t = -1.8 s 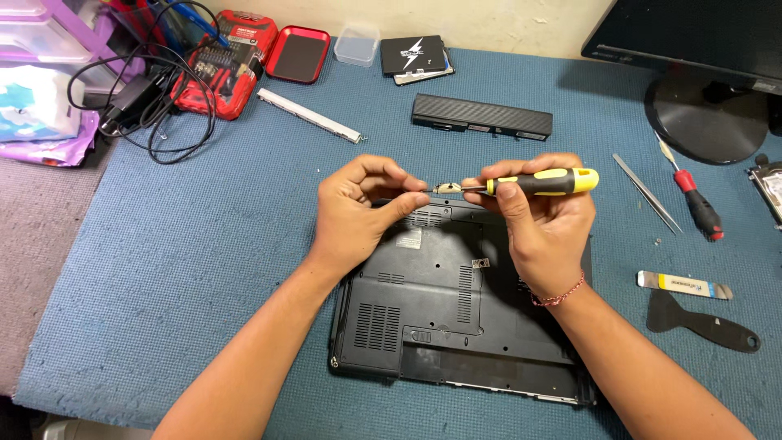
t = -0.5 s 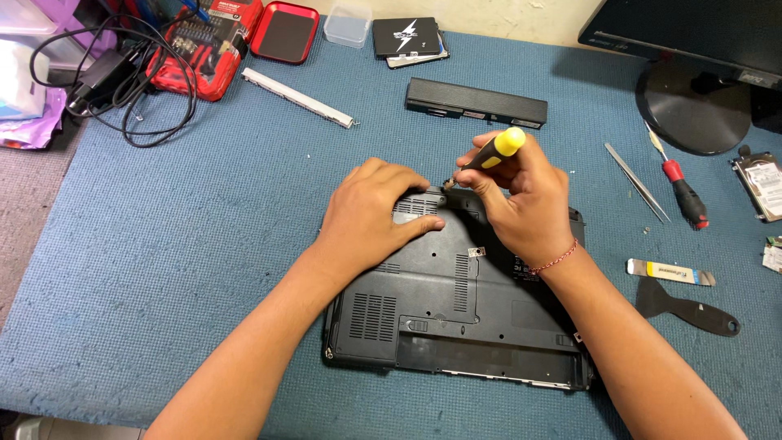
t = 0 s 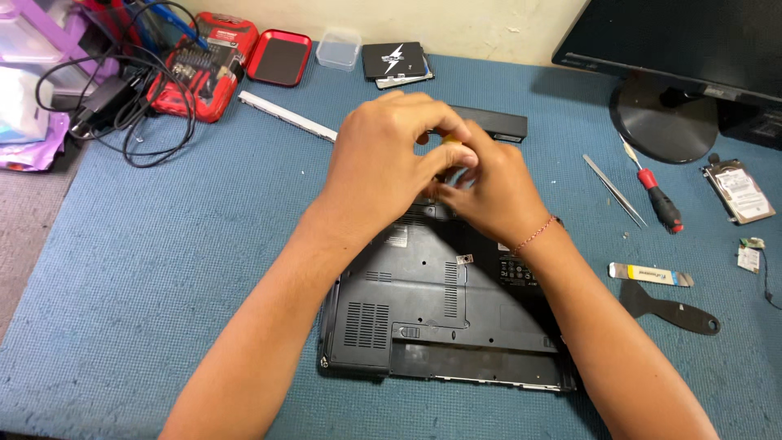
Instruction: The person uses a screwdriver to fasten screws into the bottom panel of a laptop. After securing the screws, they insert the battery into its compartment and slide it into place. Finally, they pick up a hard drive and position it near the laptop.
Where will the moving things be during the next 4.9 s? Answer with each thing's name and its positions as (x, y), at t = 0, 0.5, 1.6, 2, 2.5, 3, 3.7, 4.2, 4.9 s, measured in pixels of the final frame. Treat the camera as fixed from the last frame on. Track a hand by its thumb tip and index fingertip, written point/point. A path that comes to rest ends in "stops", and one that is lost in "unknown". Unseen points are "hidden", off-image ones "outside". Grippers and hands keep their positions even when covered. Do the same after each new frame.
yellow and black screwdriver: (450, 149) (459, 154) (455, 155) (457, 154) (566, 106) (560, 115) (624, 106) (632, 106) (625, 111)
left hand: (468, 155)/(461, 147) (474, 150)/(479, 123) (450, 143)/(491, 113) (444, 133)/(457, 113) (472, 154)/(474, 145) (474, 142)/(472, 145) (462, 122)/(463, 126) (470, 127)/(471, 126) (473, 124)/(469, 124)
right hand: (428, 185)/(442, 145) (441, 172)/(470, 152) (438, 177)/(459, 156) (442, 172)/(449, 146) (535, 113)/(559, 81) (523, 123)/(554, 92) (609, 102)/(645, 81) (617, 104)/(649, 81) (621, 108)/(656, 80)

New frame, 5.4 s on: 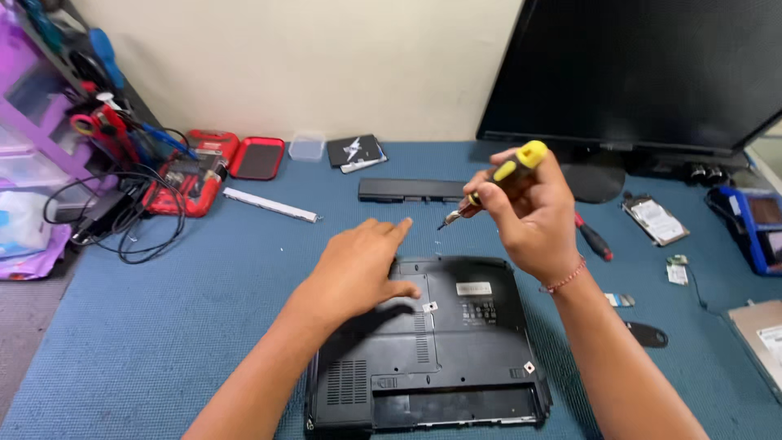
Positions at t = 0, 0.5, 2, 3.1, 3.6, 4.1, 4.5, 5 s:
yellow and black screwdriver: (501, 176) (454, 213) (450, 226) (462, 222) (474, 215) (549, 179) (594, 229) (584, 277)
left hand: (410, 291)/(405, 225) (407, 310)/(404, 280) (462, 209)/(474, 200) (480, 222)/(481, 209) (475, 210)/(478, 176) (452, 216)/(482, 202) (513, 234)/(524, 226) (527, 248)/(528, 244)
right hand: (485, 183)/(497, 160) (442, 228)/(448, 208) (433, 254)/(442, 218) (437, 239)/(455, 230) (450, 235)/(466, 224) (514, 195)/(518, 179) (560, 237)/(567, 223) (547, 264)/(569, 259)

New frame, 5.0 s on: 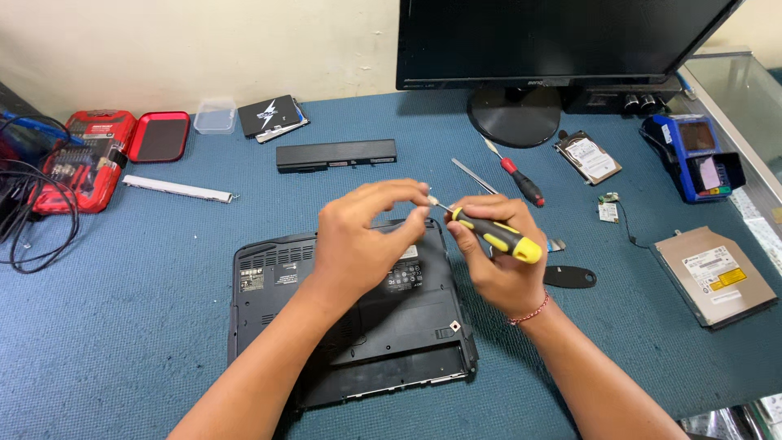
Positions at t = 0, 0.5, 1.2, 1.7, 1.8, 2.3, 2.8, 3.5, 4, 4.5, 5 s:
yellow and black screwdriver: (486, 230) (516, 234) (512, 229) (475, 183) (468, 184) (443, 192) (457, 182) (454, 182) (447, 181) (452, 185) (476, 182)
left hand: (428, 206)/(427, 202) (419, 202)/(421, 194) (424, 210)/(426, 200) (412, 260)/(412, 239) (410, 257)/(411, 237) (437, 213)/(432, 173) (460, 177)/(467, 175) (484, 183)/(466, 138) (475, 178)/(458, 135) (479, 183)/(462, 128) (433, 173)/(461, 149)
right hand: (449, 221)/(471, 213) (480, 233)/(501, 226) (473, 231)/(498, 219) (450, 197)/(461, 186) (446, 199)/(457, 187) (433, 206)/(447, 200) (438, 210)/(437, 195) (451, 200)/(462, 194) (439, 200)/(456, 194) (446, 201)/(458, 193) (454, 195)/(468, 184)

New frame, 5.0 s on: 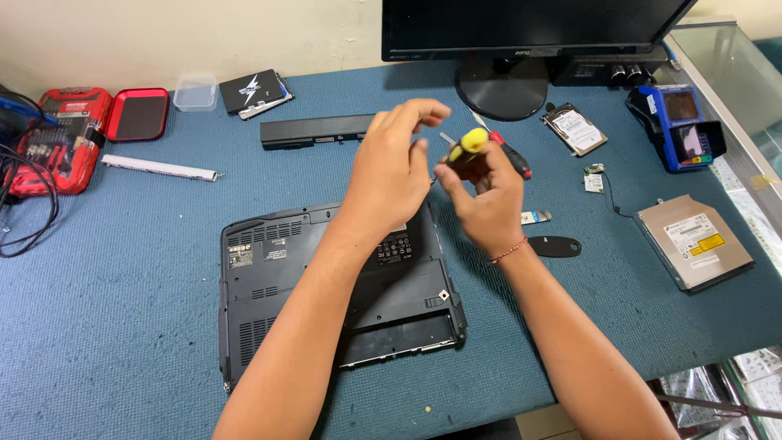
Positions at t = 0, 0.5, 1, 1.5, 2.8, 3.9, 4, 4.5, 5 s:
yellow and black screwdriver: (462, 152) (515, 145) (522, 154) (546, 158) (554, 151) (476, 270) (473, 272) (469, 287) (459, 282)
left hand: (418, 141)/(445, 115) (437, 155)/(449, 143) (441, 137)/(446, 139) (447, 132)/(435, 121) (457, 141)/(437, 119) (434, 253)/(429, 207) (451, 257)/(447, 219) (488, 284)/(481, 280) (477, 282)/(485, 275)
right hand: (440, 164)/(454, 153) (508, 148)/(518, 128) (505, 154)/(523, 143) (542, 153)/(563, 146) (548, 154)/(568, 137) (461, 282)/(470, 254) (459, 285)/(467, 256) (442, 287)/(464, 276) (441, 286)/(468, 272)

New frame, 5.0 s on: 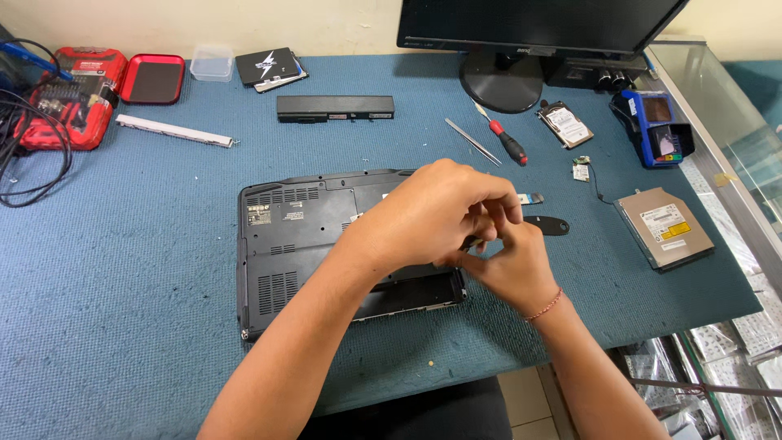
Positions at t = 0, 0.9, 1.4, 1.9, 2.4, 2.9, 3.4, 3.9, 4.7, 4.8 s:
yellow and black screwdriver: (472, 241) (486, 238) (480, 241) (535, 211) (377, 131) (257, 110) (271, 115) (338, 184) (327, 197) (324, 202)
left hand: (493, 234)/(501, 227) (508, 237)/(515, 218) (497, 229)/(524, 219) (440, 215)/(460, 210) (229, 187)/(236, 170) (216, 170)/(215, 163) (219, 169)/(233, 162) (272, 212)/(275, 193) (267, 208)/(272, 195) (272, 201)/(273, 187)
right hand: (451, 250)/(477, 236) (457, 246)/(484, 234) (450, 255)/(475, 238) (514, 223)/(527, 196) (360, 147)/(369, 120) (243, 119)/(255, 97) (257, 125)/(266, 101) (326, 202)/(329, 177) (313, 212)/(314, 193) (310, 217)/(316, 199)

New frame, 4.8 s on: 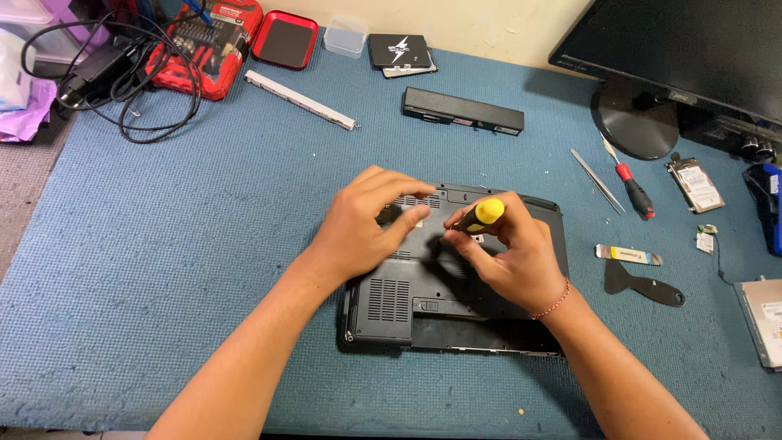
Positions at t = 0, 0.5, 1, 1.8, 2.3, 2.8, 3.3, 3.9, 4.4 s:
yellow and black screwdriver: (474, 220) (477, 204) (479, 212) (477, 213) (508, 197) (417, 137) (398, 132) (401, 149) (392, 138)
left hand: (427, 209)/(432, 194) (485, 199)/(509, 174) (480, 195)/(514, 168) (481, 196)/(503, 168) (396, 190)/(414, 186) (351, 171)/(365, 162) (350, 162)/(364, 151) (421, 128)/(410, 127) (392, 124)/(412, 88)
right hand: (451, 232)/(467, 215) (457, 234)/(472, 204) (463, 232)/(464, 224) (459, 233)/(461, 214) (487, 214)/(490, 190) (402, 156)/(404, 139) (383, 151)/(386, 134) (393, 158)/(404, 156) (377, 154)/(378, 108)

